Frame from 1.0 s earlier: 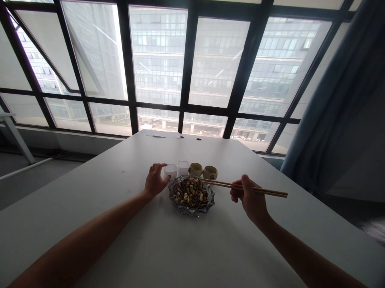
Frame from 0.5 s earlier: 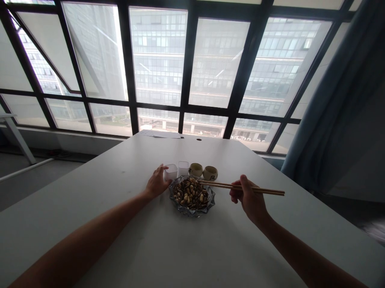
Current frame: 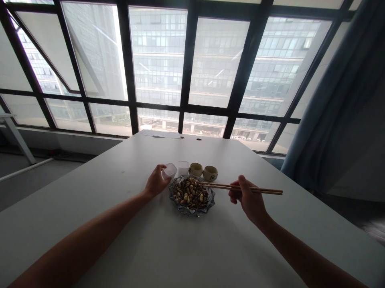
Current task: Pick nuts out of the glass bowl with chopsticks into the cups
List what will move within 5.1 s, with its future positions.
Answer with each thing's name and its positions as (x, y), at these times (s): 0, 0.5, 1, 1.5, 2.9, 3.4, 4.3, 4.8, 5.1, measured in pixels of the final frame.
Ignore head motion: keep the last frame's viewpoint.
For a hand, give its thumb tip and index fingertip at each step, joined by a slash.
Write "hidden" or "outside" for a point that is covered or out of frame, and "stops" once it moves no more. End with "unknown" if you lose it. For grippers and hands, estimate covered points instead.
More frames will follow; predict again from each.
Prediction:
wooden chopsticks: (241, 188) (217, 181) (199, 175) (219, 187) (222, 190) (221, 189) (228, 177) (232, 171) (233, 171)
left hand: (169, 177)/(166, 168) (168, 177)/(168, 162) (167, 178)/(169, 163) (170, 177)/(166, 164) (177, 180)/(165, 187) stops
right hand: (238, 176)/(232, 186) (214, 171)/(209, 180) (191, 168)/(191, 178) (213, 173)/(214, 190) (210, 185)/(216, 197) (210, 184)/(217, 195) (224, 167)/(224, 177) (233, 160)/(232, 170) (234, 159)/(232, 169)

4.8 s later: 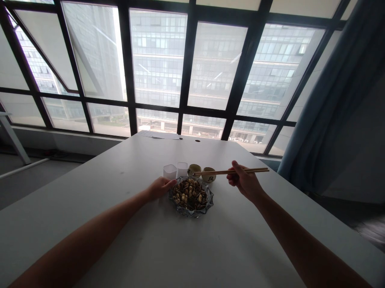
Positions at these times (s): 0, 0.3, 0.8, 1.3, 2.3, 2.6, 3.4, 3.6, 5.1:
wooden chopsticks: (231, 172) (232, 172) (233, 171) (232, 175) (239, 171) (241, 170) (219, 171) (207, 168) (230, 216)
left hand: (177, 181)/(164, 188) (177, 181)/(165, 188) (171, 176)/(169, 180) (170, 179)/(173, 174) (178, 171)/(178, 169) (177, 168)/(177, 170) (181, 174)/(179, 170) (182, 174)/(179, 169) (175, 183)/(173, 178)
right hand: (231, 161)/(230, 171) (233, 160)/(231, 170) (233, 160)/(231, 170) (226, 167)/(226, 176) (236, 162)/(234, 172) (239, 161)/(236, 171) (212, 164)/(213, 174) (198, 164)/(201, 172) (221, 208)/(221, 216)

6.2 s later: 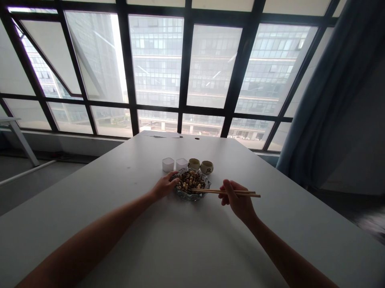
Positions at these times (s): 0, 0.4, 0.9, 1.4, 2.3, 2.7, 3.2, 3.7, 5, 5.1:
wooden chopsticks: (225, 192) (222, 194) (226, 196) (224, 196) (219, 195) (222, 196) (218, 199) (215, 200) (231, 189) (231, 190)
right hand: (223, 181)/(221, 192) (215, 188)/(221, 197) (218, 188)/(221, 197) (215, 191)/(218, 199) (213, 191)/(213, 194) (217, 191)/(217, 198) (211, 197)/(211, 202) (207, 196)/(209, 204) (225, 182)/(223, 188) (224, 184)/(223, 189)

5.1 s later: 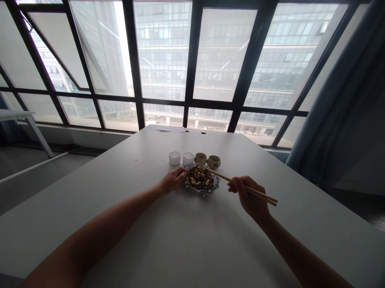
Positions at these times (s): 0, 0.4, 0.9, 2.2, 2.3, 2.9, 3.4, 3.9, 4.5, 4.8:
wooden chopsticks: (241, 185) (241, 188) (242, 188) (251, 183) (251, 182) (247, 185) (244, 185) (241, 186) (234, 184) (206, 169)
left hand: (185, 173)/(187, 173) (185, 173)/(187, 173) (185, 173)/(187, 174) (184, 169)/(184, 161) (182, 164)/(182, 156) (178, 163)/(180, 160) (180, 167)/(173, 152) (181, 167)/(176, 157) (178, 167)/(177, 158) (177, 168)/(177, 158)
right hand: (233, 179)/(232, 184) (232, 183)/(231, 186) (233, 182)/(231, 186) (243, 174)/(240, 180) (244, 174)/(240, 181) (238, 177)/(236, 185) (236, 179)/(234, 186) (233, 180)/(232, 187) (228, 178)/(227, 185) (200, 165)/(201, 172)

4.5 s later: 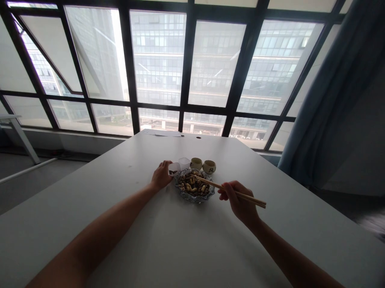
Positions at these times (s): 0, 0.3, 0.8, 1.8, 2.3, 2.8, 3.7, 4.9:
wooden chopsticks: (230, 190) (202, 175) (207, 176) (221, 195) (224, 189) (224, 191) (222, 194) (229, 190)
left hand: (174, 173)/(173, 164) (172, 174)/(172, 164) (172, 173)/(171, 161) (179, 172)/(170, 179) (182, 176)/(170, 183) stops
right hand: (224, 184)/(223, 192) (196, 171)/(197, 179) (200, 172)/(202, 178) (213, 188)/(215, 199) (217, 185)/(218, 191) (215, 184)/(216, 194) (215, 186)/(215, 198) (224, 180)/(221, 191)

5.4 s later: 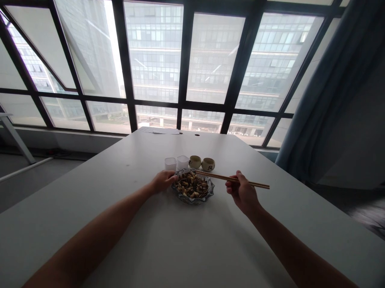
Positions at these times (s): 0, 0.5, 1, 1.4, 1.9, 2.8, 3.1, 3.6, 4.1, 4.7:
wooden chopsticks: (232, 179) (233, 178) (233, 179) (236, 196) (238, 194) (236, 179) (229, 180) (228, 180) (232, 181) (235, 181)
left hand: (177, 177)/(171, 182) (177, 177)/(171, 182) (177, 177)/(170, 183) (177, 176)/(168, 183) (177, 176)/(169, 183) (169, 167)/(167, 166) (171, 168)/(166, 156) (171, 168)/(169, 162) (170, 163)/(170, 159) (187, 165)/(182, 154)
right hand: (236, 168)/(232, 178) (236, 168)/(233, 177) (237, 166)/(232, 178) (224, 188)/(224, 196) (228, 184)/(226, 194) (240, 167)/(234, 177) (232, 170)/(227, 180) (231, 170)/(225, 180) (235, 171)/(228, 181) (239, 170)/(231, 180)

